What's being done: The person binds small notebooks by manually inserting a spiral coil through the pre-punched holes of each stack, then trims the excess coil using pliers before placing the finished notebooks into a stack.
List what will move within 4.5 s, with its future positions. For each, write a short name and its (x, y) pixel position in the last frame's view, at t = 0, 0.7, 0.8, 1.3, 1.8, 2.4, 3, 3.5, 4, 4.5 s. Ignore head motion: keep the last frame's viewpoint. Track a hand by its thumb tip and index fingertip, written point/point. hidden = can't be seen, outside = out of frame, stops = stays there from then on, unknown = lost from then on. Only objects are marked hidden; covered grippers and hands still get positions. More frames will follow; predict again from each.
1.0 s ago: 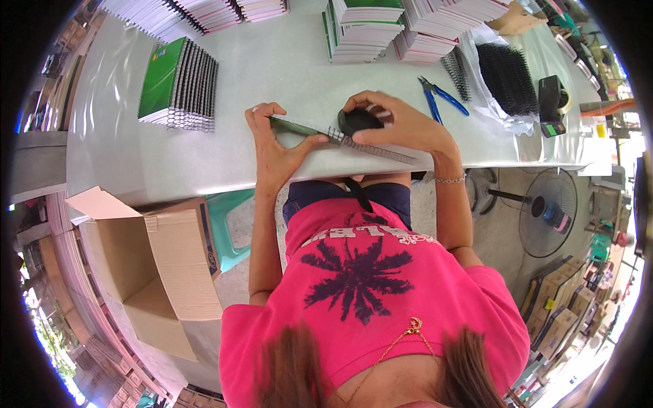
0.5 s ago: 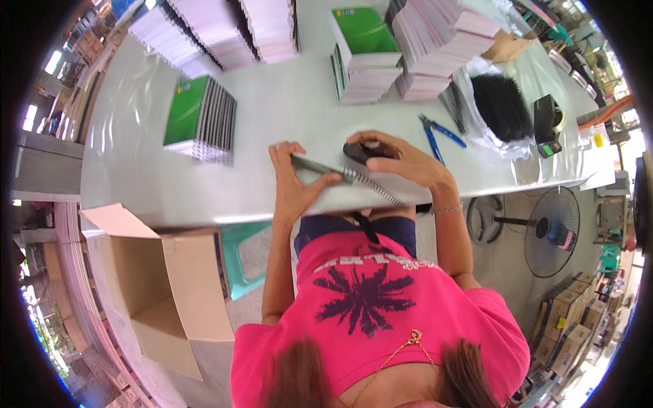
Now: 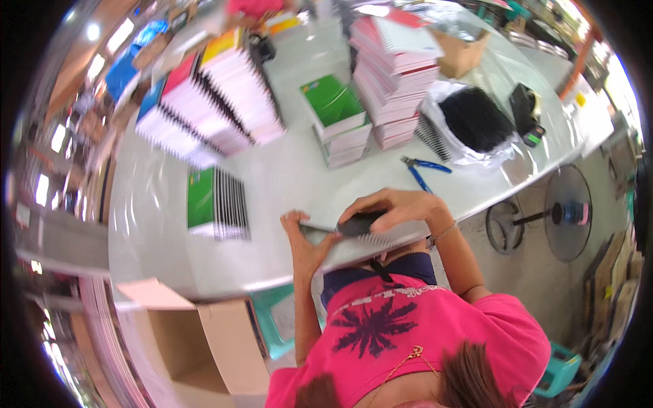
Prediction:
small green notebook: (324, 231) (326, 230) (322, 229) (328, 223) (331, 225) (332, 225) (335, 225) (337, 223) (343, 209) (339, 205)
black spiral coil: (365, 237) (368, 229) (356, 234) (363, 224) (359, 227) (353, 223) (354, 223) (346, 220) (343, 197) (334, 193)
black rounded coil-spinning tool: (360, 223) (350, 201) (343, 209) (339, 203) (331, 221) (335, 209) (329, 210) (332, 206) (387, 173) (369, 177)
blue-handled cutting pliers: (421, 169) (421, 169) (421, 169) (421, 169) (421, 169) (421, 169) (421, 169) (421, 169) (421, 169) (402, 176)
left hand: (339, 234)/(302, 218) (334, 239)/(298, 215) (336, 237)/(296, 212) (342, 230)/(295, 202) (345, 230)/(299, 202) (344, 228)/(300, 201) (347, 231)/(302, 199) (348, 229)/(306, 198) (324, 215)/(313, 206) (319, 215)/(313, 211)
right hand: (374, 230)/(346, 216) (344, 214)/(342, 188) (341, 223)/(326, 203) (338, 214)/(329, 192) (341, 222)/(327, 205) (333, 212)/(337, 187) (326, 213)/(328, 189) (331, 203)/(327, 190) (410, 177)/(423, 152) (392, 193)/(408, 165)

